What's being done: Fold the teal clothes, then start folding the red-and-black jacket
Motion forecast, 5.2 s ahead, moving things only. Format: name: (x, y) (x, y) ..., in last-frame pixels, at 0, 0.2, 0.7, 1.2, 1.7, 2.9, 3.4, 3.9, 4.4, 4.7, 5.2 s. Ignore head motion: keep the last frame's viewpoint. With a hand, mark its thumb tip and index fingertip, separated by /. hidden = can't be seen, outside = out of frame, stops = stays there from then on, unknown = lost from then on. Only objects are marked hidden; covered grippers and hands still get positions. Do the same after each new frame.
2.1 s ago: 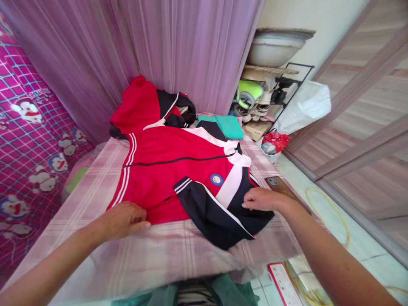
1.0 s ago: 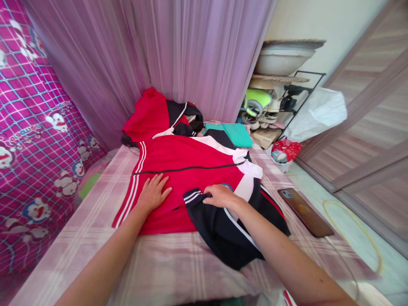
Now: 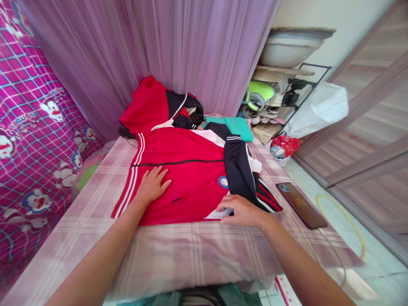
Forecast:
left hand: (169, 181)/(167, 170) (169, 180)/(167, 170) (165, 180)/(163, 170) (165, 182)/(163, 172) (165, 182)/(163, 172) (139, 167)/(133, 170) (144, 165)/(136, 168) (134, 163)/(128, 165) (195, 179)/(196, 172) (194, 184)/(196, 174) (193, 188)/(197, 181)
right hand: (220, 218)/(217, 215) (229, 223)/(229, 227) (212, 193)/(210, 189) (228, 179)/(236, 173) (236, 174)/(238, 168) (235, 174)/(236, 167) (234, 173)/(237, 166) (235, 173)/(237, 167) (235, 173)/(237, 167) (235, 173)/(236, 166) (227, 155)/(225, 157)

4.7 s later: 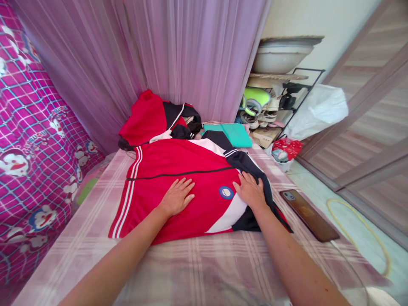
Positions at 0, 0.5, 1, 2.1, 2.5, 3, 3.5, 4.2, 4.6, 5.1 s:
left hand: (193, 195)/(195, 184) (193, 199)/(197, 192) (195, 204)/(200, 191) (159, 157)/(162, 155) (148, 147)/(146, 150) (142, 144)/(140, 143) (151, 142)/(147, 143) (193, 138)/(193, 139) (193, 157)/(195, 152) (187, 171)/(188, 163)
right hand: (236, 181)/(237, 174) (226, 163)/(225, 165) (200, 144)/(200, 143) (222, 151)/(221, 152) (220, 152)/(219, 153) (219, 154)/(217, 155) (218, 155)/(216, 155) (218, 154)/(215, 153) (216, 156)/(214, 155) (214, 154)/(212, 153)

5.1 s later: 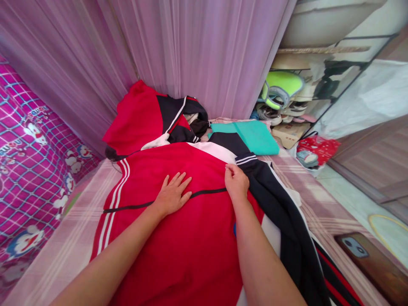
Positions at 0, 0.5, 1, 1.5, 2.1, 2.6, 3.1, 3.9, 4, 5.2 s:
left hand: (190, 192)/(191, 178) (186, 198)/(192, 194) (184, 195)/(185, 189) (183, 194)/(183, 188) (171, 186)/(167, 182) (143, 164)/(141, 158) (140, 160)/(135, 164) (138, 162)/(135, 167) (138, 168)/(139, 171) (159, 161)/(163, 157)
right hand: (226, 169)/(223, 165) (219, 175)/(224, 167) (222, 175)/(227, 167) (205, 180)/(208, 170) (203, 180)/(205, 171) (203, 180)/(204, 171) (203, 180)/(204, 171) (203, 180)/(204, 171) (203, 179)/(204, 171) (203, 179)/(208, 168)

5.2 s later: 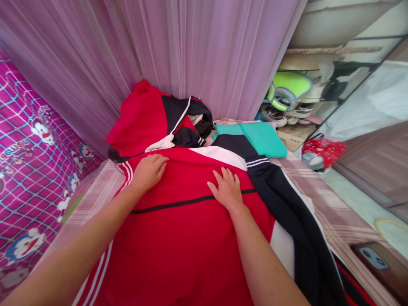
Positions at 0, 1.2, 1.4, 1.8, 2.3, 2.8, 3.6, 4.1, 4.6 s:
red, black and white zip jacket with blue badge: (201, 213) (199, 212) (199, 214) (202, 215) (206, 215) (205, 222) (203, 232) (202, 238) (203, 241)
left hand: (165, 163)/(168, 159) (197, 163)/(198, 152) (185, 190)/(188, 178) (178, 191)/(179, 176) (173, 188)/(175, 175) (160, 252)/(161, 226) (166, 285)/(169, 266) (164, 285)/(166, 271) (143, 292)/(154, 278)
right hand: (210, 182)/(214, 171) (209, 181)/(215, 170) (209, 181)/(215, 170) (211, 180)/(215, 170) (233, 222)/(233, 202) (235, 249)/(235, 224) (243, 256)/(240, 235) (188, 281)/(188, 266) (197, 279)/(187, 270)

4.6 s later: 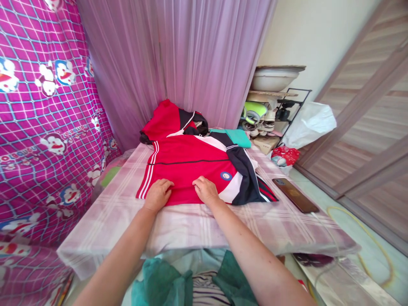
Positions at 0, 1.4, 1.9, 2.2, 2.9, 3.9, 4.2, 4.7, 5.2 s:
left hand: (169, 189)/(174, 186) (172, 188)/(177, 187) (170, 189)/(176, 189) (172, 187)/(174, 188) (176, 188)/(173, 187) (163, 191)/(165, 194) (181, 191)/(184, 183) (182, 197)/(185, 188) (172, 199)/(178, 192)
right hand: (196, 186)/(191, 185) (191, 186)/(187, 186) (196, 186)/(192, 186) (193, 188)/(188, 186) (188, 192)/(186, 185) (194, 191)/(190, 187) (194, 191)/(189, 187) (196, 188)/(194, 179) (195, 194)/(193, 185)

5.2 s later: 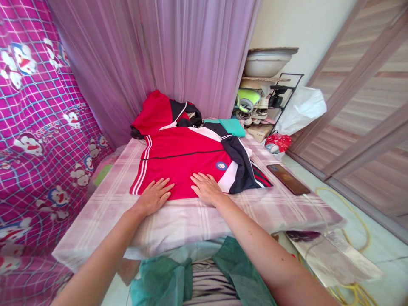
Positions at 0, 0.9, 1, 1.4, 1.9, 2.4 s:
left hand: (169, 193)/(174, 185) (182, 180)/(179, 170) stops
right hand: (191, 186)/(189, 177) (192, 184)/(189, 177) (189, 176)/(187, 169) (198, 172)/(202, 165) (214, 171)/(217, 164) (239, 159)/(238, 157)

